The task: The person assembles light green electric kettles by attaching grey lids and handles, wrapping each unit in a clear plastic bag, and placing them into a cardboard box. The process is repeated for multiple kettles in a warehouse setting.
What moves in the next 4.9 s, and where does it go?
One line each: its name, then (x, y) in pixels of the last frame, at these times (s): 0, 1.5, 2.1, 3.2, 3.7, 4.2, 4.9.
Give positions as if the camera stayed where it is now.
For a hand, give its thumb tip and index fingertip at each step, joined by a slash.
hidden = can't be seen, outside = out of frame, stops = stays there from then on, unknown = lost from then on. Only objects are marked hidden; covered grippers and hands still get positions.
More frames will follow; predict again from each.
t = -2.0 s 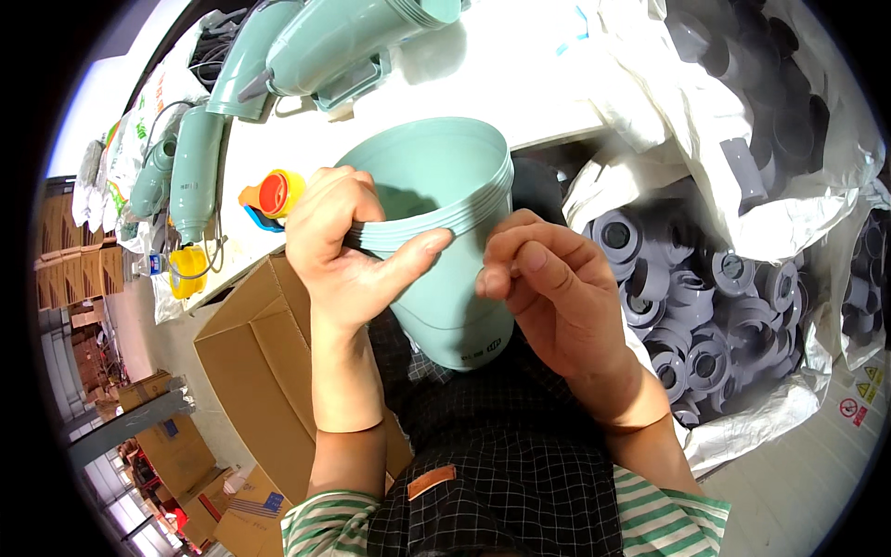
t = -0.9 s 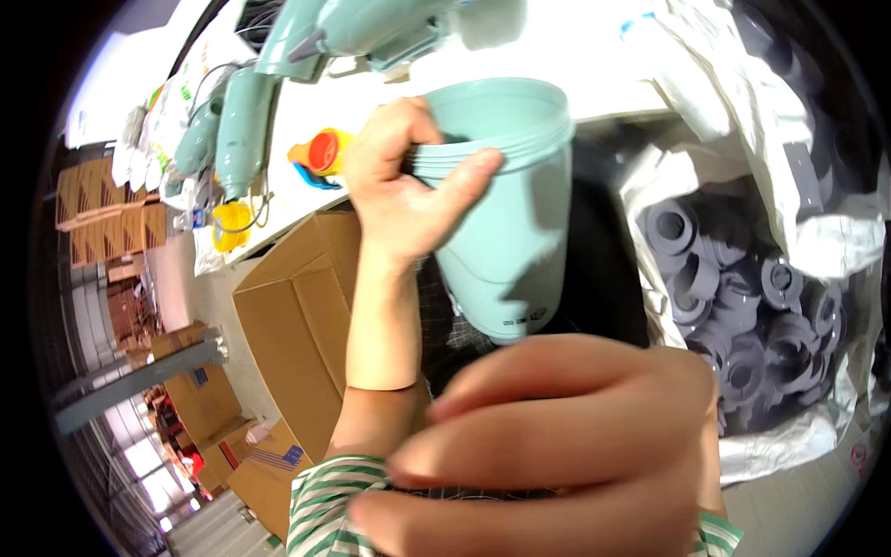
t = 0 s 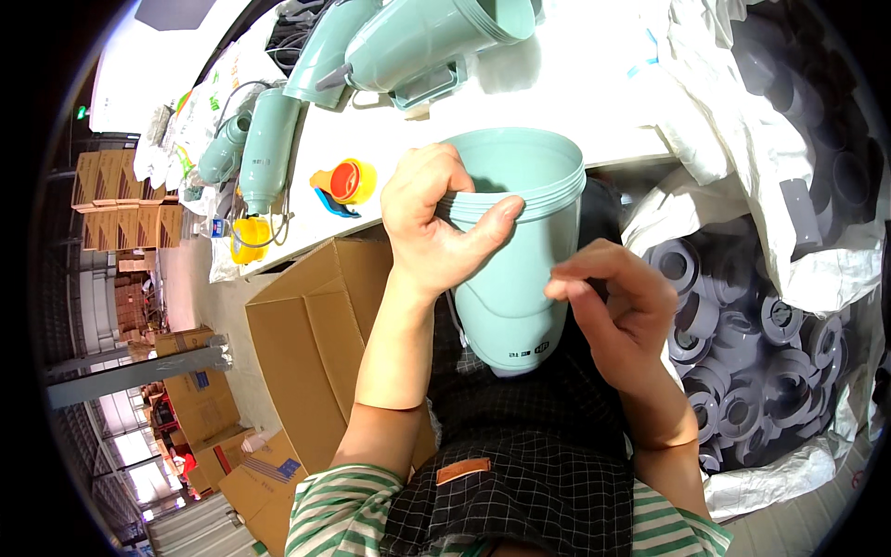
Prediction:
light green kettle body: (512, 253) (478, 261) (444, 298) (426, 281) (464, 281) (557, 311) (580, 290)
grey round screw-on base: hidden hidden (440, 141) (417, 169) (462, 161) (670, 274) (689, 293)
left hand: (510, 206)/(458, 199) (433, 131)/(429, 81) (353, 200)/(393, 84) (405, 168)/(391, 159) (414, 133)/(439, 149) (444, 232)/(494, 222) (554, 100)/(552, 104)
right hand: (573, 284)/(558, 272) (687, 267)/(704, 264) (539, 153)/(534, 60) (429, 224)/(421, 145) (453, 197)/(458, 140) (758, 207)/(729, 227) (767, 233)/(744, 243)

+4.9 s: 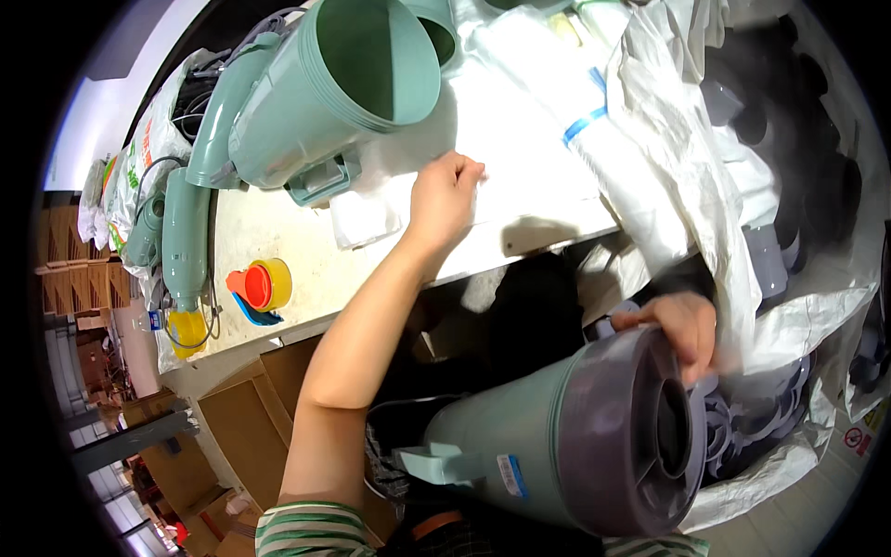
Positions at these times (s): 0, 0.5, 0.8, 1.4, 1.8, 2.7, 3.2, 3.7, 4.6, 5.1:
light green kettle body: (512, 439) (517, 421) (530, 411) (373, 344) (252, 465) hidden hidden hidden hidden hidden
light green kettle body: (327, 91) (327, 91) (327, 91) (327, 91) (327, 91) (452, 389) (398, 384) (357, 281) (371, 390) (448, 397)
grey round screw-on base: (633, 432) (642, 357) (664, 332) hidden hidden hidden hidden hidden hidden hidden
grey cup-shaped lid: hidden hidden hidden hidden hidden hidden (779, 299) (796, 189) hidden hidden
clear plastic bag: (480, 174) (457, 222) (465, 223) (374, 350) (267, 465) hidden hidden hidden hidden hidden
left hand: (475, 169)/(474, 172) (487, 299)/(491, 302) (498, 384)/(496, 360) (450, 499)/(443, 495) (315, 486)/(321, 469) (246, 413)/(243, 401) (278, 400)/(293, 361) (231, 364)/(250, 332) (217, 444)/(229, 438) (250, 456)/(281, 440)
right hand: (733, 358)/(703, 368) (526, 229)/(515, 204) (536, 256)/(541, 213) (392, 429)/(390, 374) (318, 473)/(309, 429) outside (689, 236)/(720, 212) (766, 202)/(807, 190) (535, 468)/(534, 438) unknown

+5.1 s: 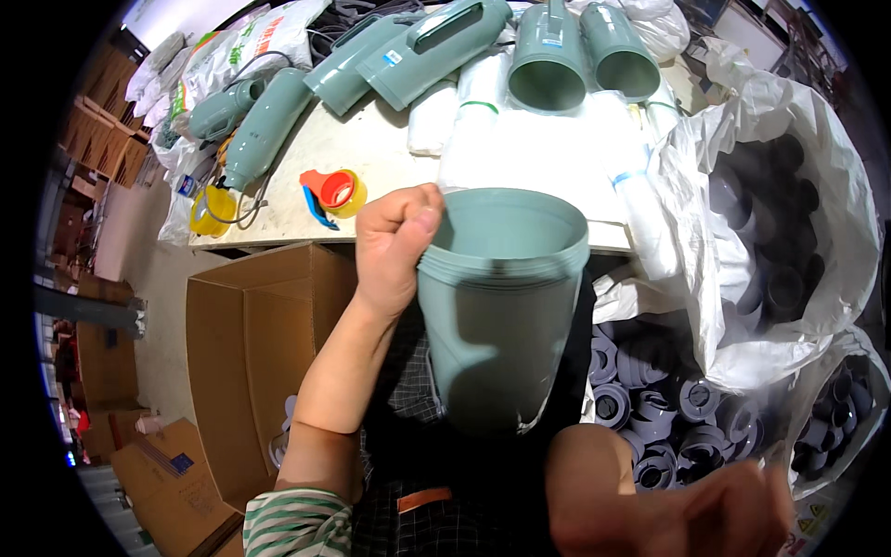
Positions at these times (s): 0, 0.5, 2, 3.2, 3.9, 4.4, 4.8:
light green kettle body: (498, 306) (493, 308) (504, 310) (437, 290) (503, 337) (456, 368) (450, 343)
grey round screw-on base: hidden hidden hidden hidden (560, 221) (511, 244) (501, 211)
left hand: (431, 210)/(409, 244) (422, 221)/(397, 247) (447, 198)/(428, 233) (457, 159)/(435, 188) (512, 243)/(505, 127) (462, 314)/(434, 187) (449, 246)/(446, 149)
right hand: outside outside (515, 523)/(510, 513) (636, 344)/(650, 346) (607, 293)/(611, 191) (624, 289)/(607, 205) (621, 251)/(592, 184)

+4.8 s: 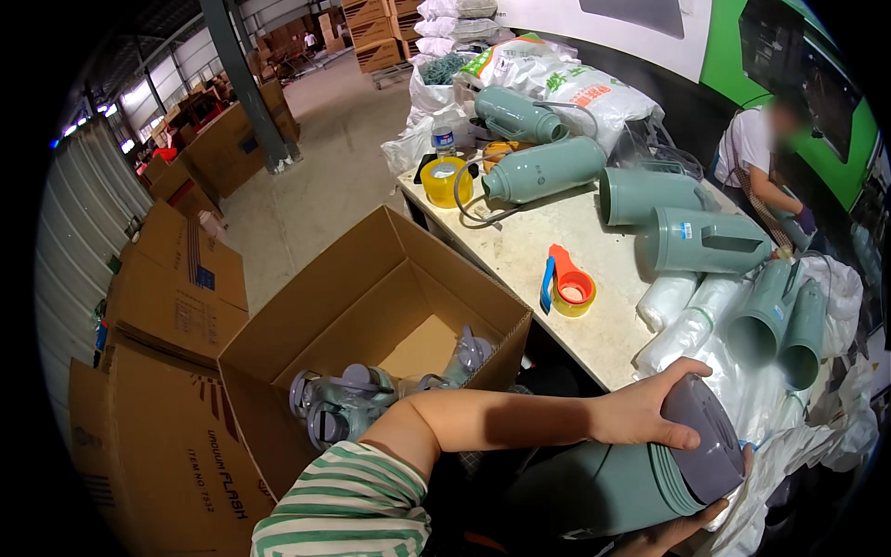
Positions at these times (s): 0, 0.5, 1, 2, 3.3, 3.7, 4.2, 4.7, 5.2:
light green kettle body: (599, 487) (594, 492) (577, 492) (598, 490) (562, 508) (597, 521) (599, 521) (593, 525) (588, 528)
grey round screw-on base: (703, 437) (695, 449) (683, 453) (691, 475) (648, 545) (693, 521) (697, 521) (693, 526) (720, 504)
clear plastic bag: hidden hidden hidden hidden (705, 410) (699, 405) (706, 410) (716, 405) (728, 462)
left hand: (691, 451)/(707, 372) (686, 455)/(701, 388) (663, 477)/(685, 422) (654, 412)/(664, 406) (701, 451)/(707, 432) (696, 458)/(697, 451) (710, 457)/(705, 456) (708, 452)/(712, 442) (653, 506)/(657, 498)
right hand: (732, 504)/(743, 451) (716, 513)/(734, 464) (658, 486)/(720, 466) (713, 534)/(712, 521) (685, 447)/(683, 444) (700, 459)/(696, 458) (698, 475)/(700, 473) (692, 476)/(703, 474) (666, 506)/(688, 502)

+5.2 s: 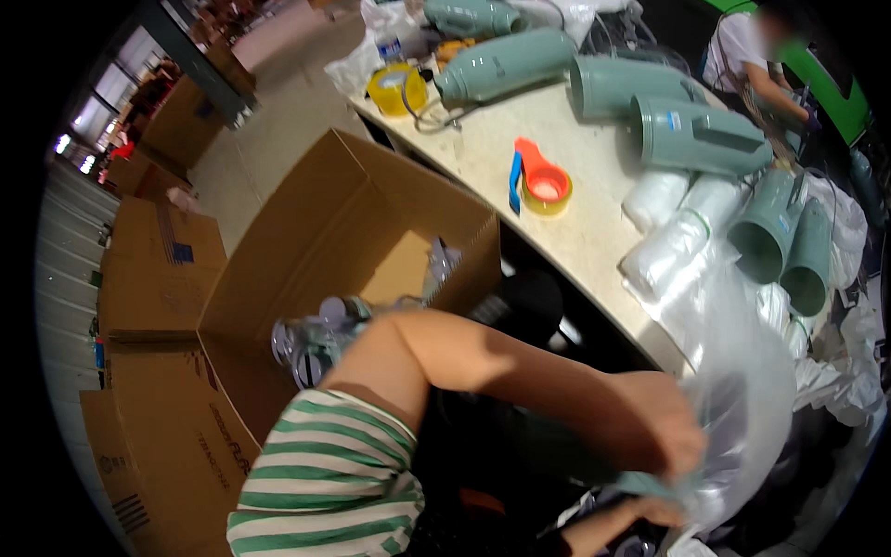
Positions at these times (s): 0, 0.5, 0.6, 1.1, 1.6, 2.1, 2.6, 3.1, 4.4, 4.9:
light green kettle body: (585, 453) (459, 235) (370, 230) (383, 297) (386, 265) hidden hidden hidden hidden hidden
light green kettle body: (507, 64) (507, 64) (507, 64) (507, 64) (506, 58) (687, 314) (584, 459) (605, 395) (601, 429) (573, 339)
grey cup-shaped lid: hidden hidden hidden hidden hidden hidden hidden hidden (583, 514) (545, 490)
clear plastic bag: (731, 390) (464, 261) (380, 248) (384, 294) (387, 262) hidden hidden hidden hidden hidden
left hand: (648, 448)/(653, 438) (450, 446)/(458, 435) (438, 413)/(441, 400) (364, 293)/(371, 294) (413, 68)/(409, 81) (441, 347)/(430, 325) (624, 423)/(632, 388) (517, 310)/(518, 318) (659, 352)/(647, 362) (550, 128)/(570, 109)
right hand: (665, 435)/(688, 431) (490, 358)/(506, 322) (451, 329)/(475, 284) (508, 396)/(509, 382) (515, 362)/(518, 354) (699, 390)/(681, 332) (674, 504)/(698, 481) (728, 496)/(736, 516) (567, 522)/(613, 497) (553, 499)/(569, 466)

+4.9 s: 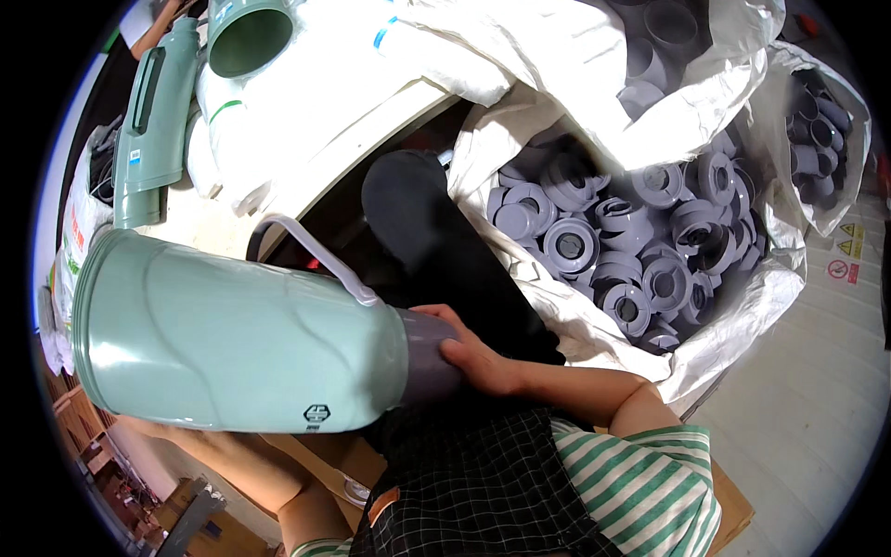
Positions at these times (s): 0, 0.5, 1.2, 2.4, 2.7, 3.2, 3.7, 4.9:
light green kettle body: (244, 334) (289, 334) (274, 358) (319, 324) (323, 333) (394, 276) (374, 309) (374, 309)
grey round screw-on base: (571, 245) (565, 245) (147, 294) (223, 249) (208, 271) (430, 256) (422, 210) (422, 210)
clear plastic bag: hidden hidden hidden hidden hidden hidden (291, 91) (287, 122)
left hand: (115, 375)/(107, 345) (130, 326)/(144, 302) (175, 324)/(164, 206) (211, 205)/(218, 217) (182, 234)/(217, 227) (275, 241)/(282, 230) (285, 93)/(308, 99) (245, 164)/(238, 157)
right hand: (434, 356)/(419, 311) (584, 244)/(604, 251) (248, 291)/(255, 126) (255, 240)/(248, 181) (258, 273)/(233, 223) (549, 133)/(522, 168) (369, 105)/(372, 108) (467, 94)/(467, 67)

